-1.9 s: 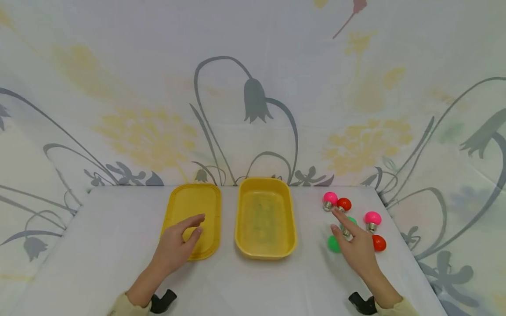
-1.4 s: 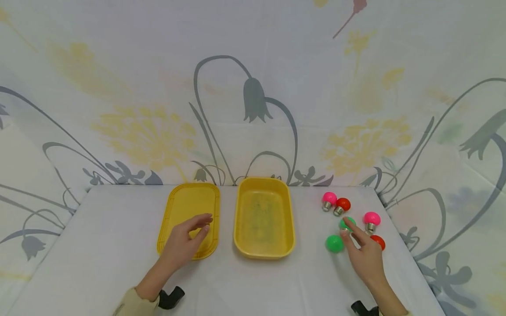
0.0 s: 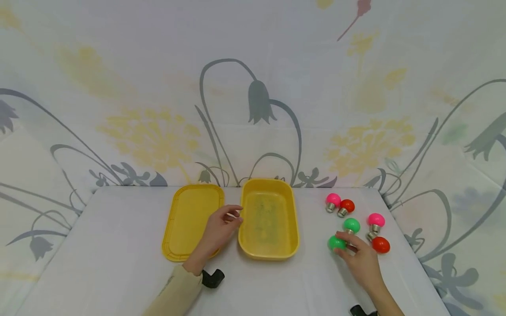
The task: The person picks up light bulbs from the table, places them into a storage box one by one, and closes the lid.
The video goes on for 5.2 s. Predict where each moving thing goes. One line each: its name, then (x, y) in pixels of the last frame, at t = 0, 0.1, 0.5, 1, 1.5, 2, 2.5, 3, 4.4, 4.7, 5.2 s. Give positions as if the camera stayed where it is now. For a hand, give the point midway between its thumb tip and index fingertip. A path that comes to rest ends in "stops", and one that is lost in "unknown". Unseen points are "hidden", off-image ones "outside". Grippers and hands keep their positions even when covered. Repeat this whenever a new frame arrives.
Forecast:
green light bulb: (338, 243) (337, 243) (337, 244) (337, 245) (337, 246) (335, 245) (334, 240) (329, 235) (317, 219) (312, 214) (300, 209)
right hand: (336, 240) (336, 241) (337, 242) (337, 244) (336, 245) (335, 243) (334, 239) (329, 232) (317, 217) (312, 212) (300, 206)

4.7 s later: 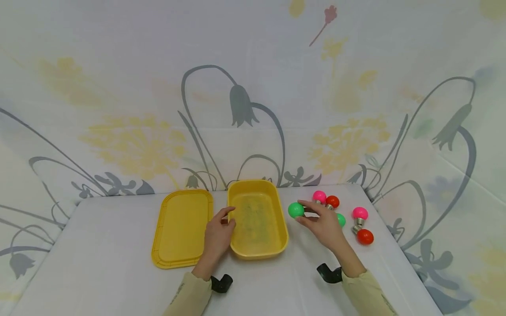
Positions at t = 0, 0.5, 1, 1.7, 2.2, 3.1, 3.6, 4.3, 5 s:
green light bulb: (297, 211) (286, 206) (273, 200) (258, 194) (251, 192) (246, 196) (246, 198) (245, 200) (245, 202)
right hand: (298, 210) (287, 204) (275, 198) (260, 192) (253, 189) (248, 193) (247, 195) stops

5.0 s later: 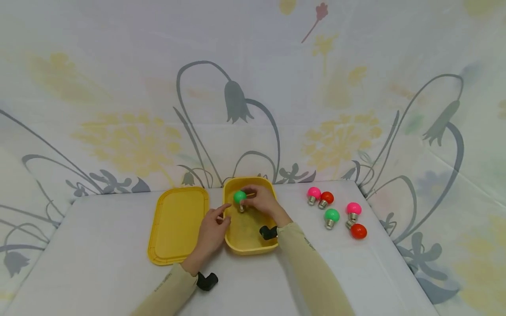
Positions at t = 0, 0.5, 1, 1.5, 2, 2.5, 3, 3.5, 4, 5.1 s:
right hand: (243, 196) (243, 197) (243, 197) (242, 197) (242, 195) (244, 191) (244, 188) (247, 188) (254, 186) (285, 188)

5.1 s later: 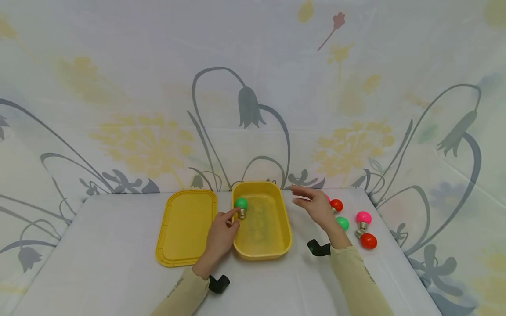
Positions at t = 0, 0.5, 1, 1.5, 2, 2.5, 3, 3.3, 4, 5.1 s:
right hand: (294, 194) (312, 199) (327, 206) (339, 213) (345, 216) (344, 219) (339, 224) stops

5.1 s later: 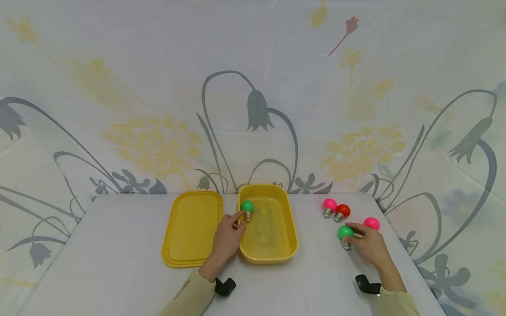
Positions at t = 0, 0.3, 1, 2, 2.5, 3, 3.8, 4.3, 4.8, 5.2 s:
green light bulb: (345, 235) (342, 234) (330, 223) (313, 212) (303, 207) (296, 205) (281, 201) (273, 198) (267, 199) (265, 198)
right hand: (346, 231) (342, 228) (331, 218) (314, 207) (304, 202) (296, 200) (282, 196) (274, 195) (268, 194) (266, 194)

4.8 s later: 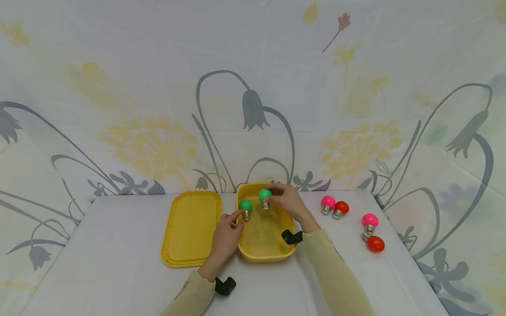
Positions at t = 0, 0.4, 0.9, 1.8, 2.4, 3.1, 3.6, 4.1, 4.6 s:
green light bulb: (265, 197) (263, 197) (262, 200) (261, 207) stops
right hand: (266, 193) (264, 193) (263, 197) (262, 203) (261, 204) (261, 204) (261, 203) (261, 199) (263, 195)

